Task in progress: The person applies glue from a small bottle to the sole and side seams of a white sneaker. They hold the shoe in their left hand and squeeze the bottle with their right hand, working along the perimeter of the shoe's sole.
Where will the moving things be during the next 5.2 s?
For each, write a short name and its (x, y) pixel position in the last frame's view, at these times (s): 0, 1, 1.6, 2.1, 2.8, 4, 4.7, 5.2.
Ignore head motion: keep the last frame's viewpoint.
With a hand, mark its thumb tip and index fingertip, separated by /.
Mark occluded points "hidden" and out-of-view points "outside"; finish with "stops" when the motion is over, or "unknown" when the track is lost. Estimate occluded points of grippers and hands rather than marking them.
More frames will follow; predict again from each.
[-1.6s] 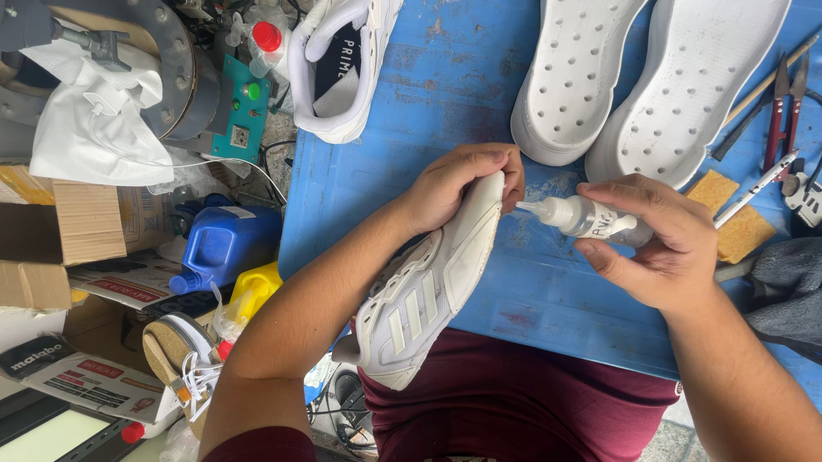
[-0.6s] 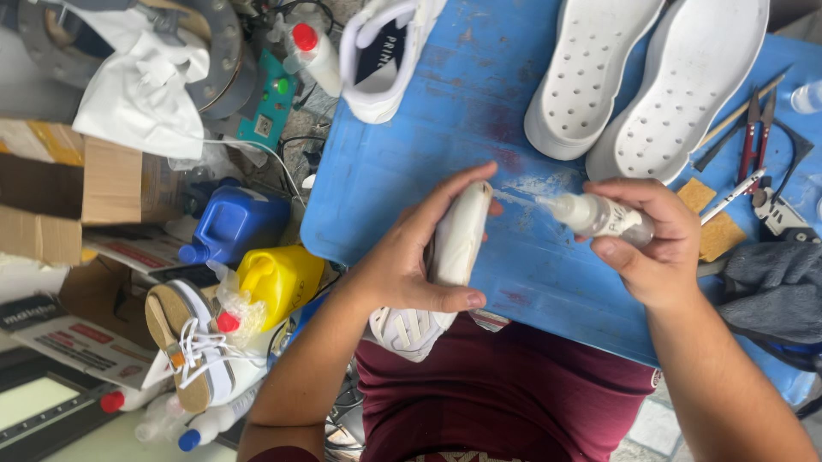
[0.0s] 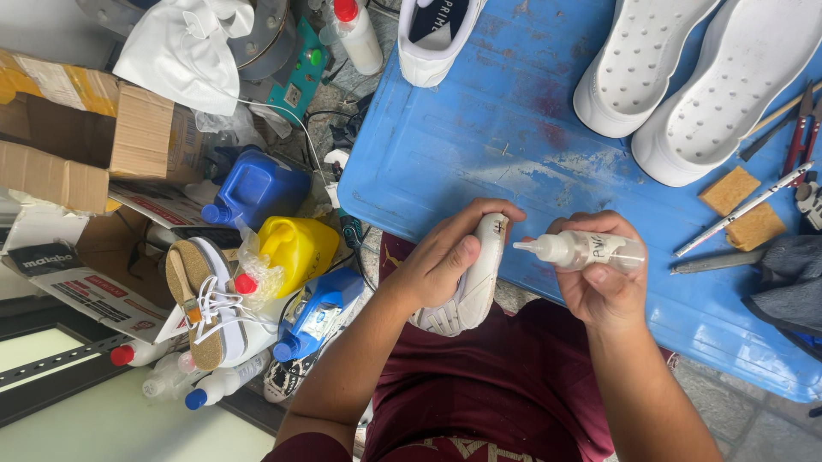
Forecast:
white striped sneaker: (473, 282) (484, 285) (485, 288) (486, 290) (486, 291) (486, 282) stops
small clear glue bottle: (588, 250) (601, 236) (599, 240) (603, 241) (600, 240) stops
left hand: (468, 237)/(517, 214) (489, 271)/(523, 246) (488, 285)/(522, 248) (487, 288)/(522, 250) (488, 288)/(524, 248) (493, 237)/(529, 242) (504, 339)/(522, 241) (517, 329)/(527, 236)
right hand: (598, 270)/(578, 237) (606, 243)/(593, 226) (596, 249)/(588, 233) (596, 261)/(591, 224) (593, 258)/(589, 229) (593, 258)/(587, 235) stops

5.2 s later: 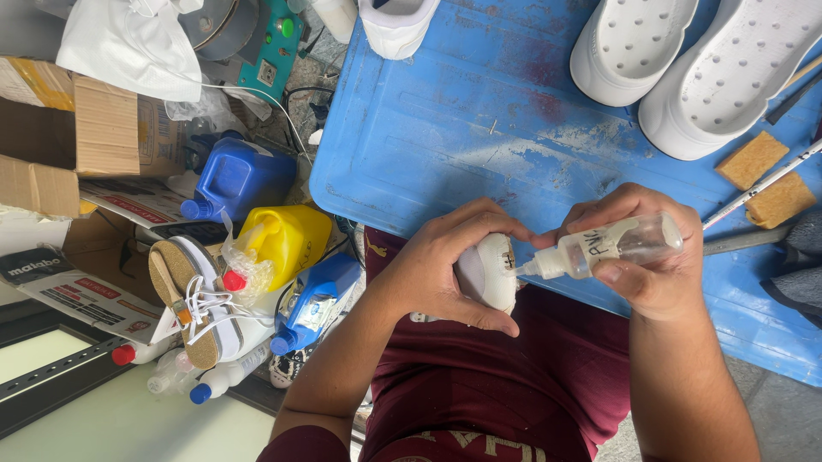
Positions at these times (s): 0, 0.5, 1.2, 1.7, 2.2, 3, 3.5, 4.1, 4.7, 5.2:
white striped sneaker: (484, 280) (464, 276) (460, 284) (460, 284) (460, 282) (449, 246) stops
small clear glue bottle: (608, 246) (612, 228) (603, 229) (600, 229) (597, 236) (638, 206) (603, 188) stops
left hand: (517, 335)/(527, 235) (498, 300)/(523, 216) (492, 293)/(523, 218) (493, 292)/(521, 212) (490, 289)/(526, 205) (486, 156)/(529, 121) (467, 138)/(532, 140) (464, 137)/(531, 142) stops
right hand: (598, 267)/(589, 234) (617, 247)/(605, 202) (599, 245)/(595, 211) (595, 242)/(595, 210) (592, 253)/(585, 219) (634, 237)/(653, 181) (595, 208)/(600, 166) (588, 207)/(597, 172) stops

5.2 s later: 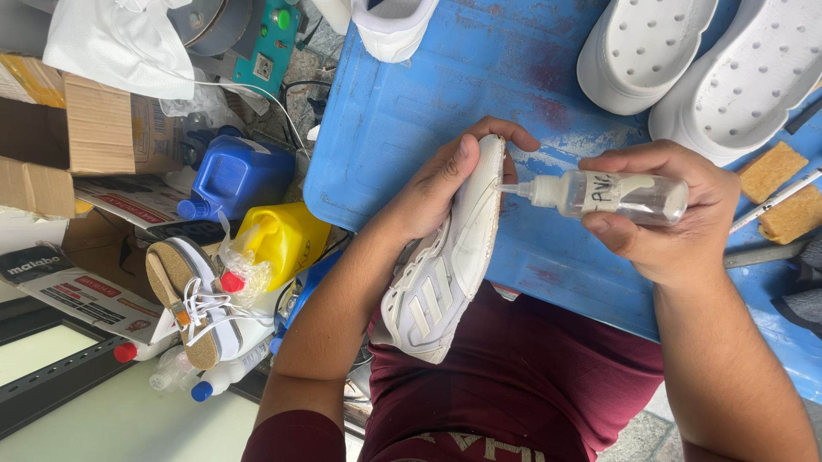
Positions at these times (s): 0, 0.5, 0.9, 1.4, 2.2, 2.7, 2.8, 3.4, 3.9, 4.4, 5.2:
white striped sneaker: (446, 257) (445, 257) (446, 257) (447, 255) (446, 255) (446, 254) (446, 254) (466, 211) stops
small clear glue bottle: (606, 196) (602, 206) (604, 207) (598, 229) (601, 227) (597, 239) (593, 247) (657, 199) (627, 183) (627, 200) (617, 213)
left hand: (461, 140)/(529, 148) (461, 138)/(531, 147) (463, 137)/(534, 145) (465, 137)/(534, 144) (462, 136)/(531, 143) (463, 133)/(528, 142) (461, 134)/(527, 143) (470, 55)/(533, 88) (477, 74)/(537, 100) stops
right hand: (591, 216)/(604, 176) (587, 227)/(602, 184) (587, 230)/(601, 186) (581, 249)/(594, 194) (584, 247)/(600, 198) (580, 257)/(588, 204) (578, 273)/(583, 215) (637, 223)/(660, 170) (610, 206)/(630, 154) (613, 218)/(628, 170) (605, 234)/(617, 185)

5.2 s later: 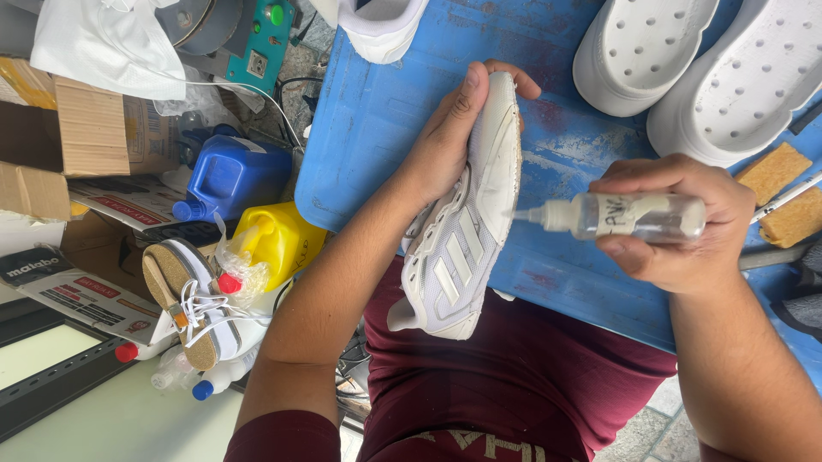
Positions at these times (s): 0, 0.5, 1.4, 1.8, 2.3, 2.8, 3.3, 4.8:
white striped sneaker: (467, 218) (466, 217) (465, 216) (464, 217) (465, 216) (465, 216) (478, 174) (466, 137)
small clear glue bottle: (619, 216) (616, 219) (605, 233) (609, 233) (607, 236) (608, 228) (579, 242) (612, 223)
left hand: (466, 73)/(531, 96) (466, 74)/(531, 94) (458, 70)/(528, 83) (455, 71)/(529, 82) (454, 70)/(529, 80) (454, 72)/(529, 82) (461, 17)/(525, 28) (471, 237)/(470, 217)
right hand: (606, 237)/(619, 186) (597, 241)/(611, 190) (589, 255)/(597, 204) (588, 253)/(599, 202) (587, 253)/(598, 203) (592, 251)/(606, 199) (566, 273)/(565, 219) (601, 248)/(612, 194)

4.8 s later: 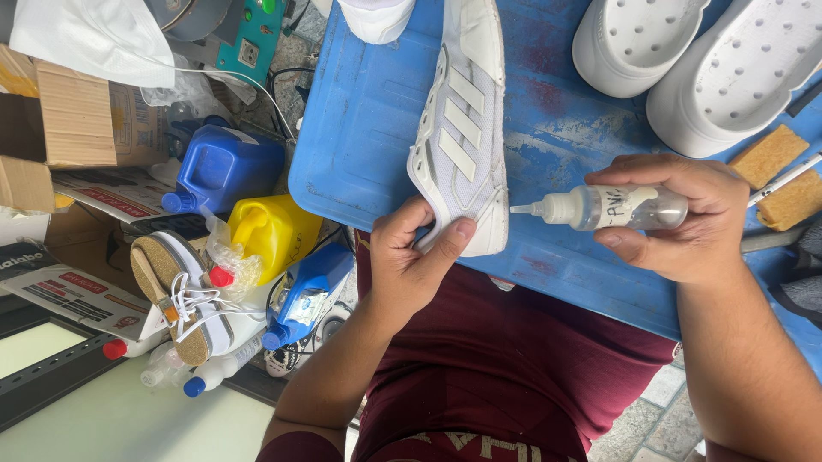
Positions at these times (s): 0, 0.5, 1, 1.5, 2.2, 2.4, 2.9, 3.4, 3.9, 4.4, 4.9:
small clear glue bottle: (610, 208) (604, 199) (606, 205) (612, 206) (606, 219) (605, 221) (610, 220) (605, 234) (611, 222) (611, 244) (614, 247)
right hand: (599, 233)/(610, 179) (585, 222)/(597, 171) (589, 225)/(607, 180) (591, 225)/(614, 178) (587, 234)/(603, 187) (586, 238)/(604, 190) (591, 236)/(609, 189) (586, 245)/(598, 202) (586, 234)/(608, 190) (586, 260)/(601, 210) (591, 268)/(608, 213)

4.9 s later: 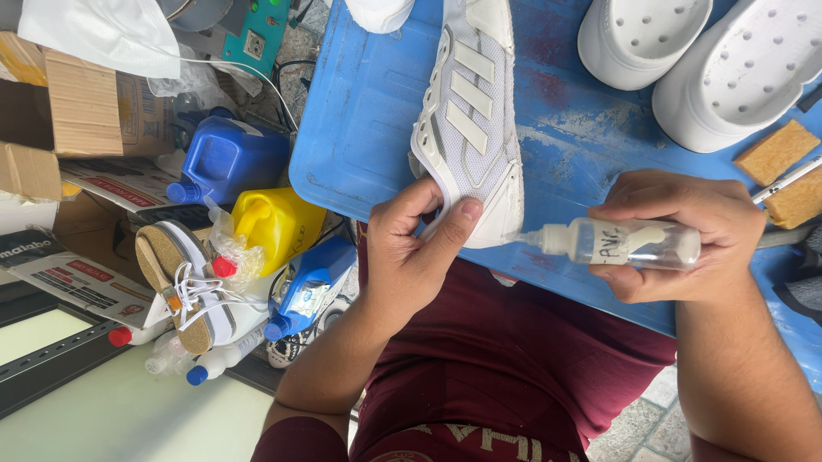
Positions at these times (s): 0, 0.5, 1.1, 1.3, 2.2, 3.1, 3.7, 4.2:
white striped sneaker: (470, 100) (473, 100) (469, 99) (468, 98) (459, 166) (491, 224) (490, 212) (498, 210)
small clear glue bottle: (616, 243) (619, 239) (627, 233) (621, 239) (687, 247) (701, 242) (699, 249) (708, 262)
left hand: (473, 206)/(477, 196) (475, 205)/(478, 200) (473, 206)/(477, 195) (471, 206)/(477, 193) (496, 237)/(452, 177) (535, 239)/(501, 194) (531, 225)/(494, 183) (540, 223)/(492, 185)
right hand: (593, 263)/(611, 208) (595, 258)/(611, 207) (599, 254)/(619, 202) (597, 257)/(613, 206) (699, 294)/(697, 209) (712, 281)/(709, 201) (684, 281)/(709, 213) (679, 282)/(726, 222)

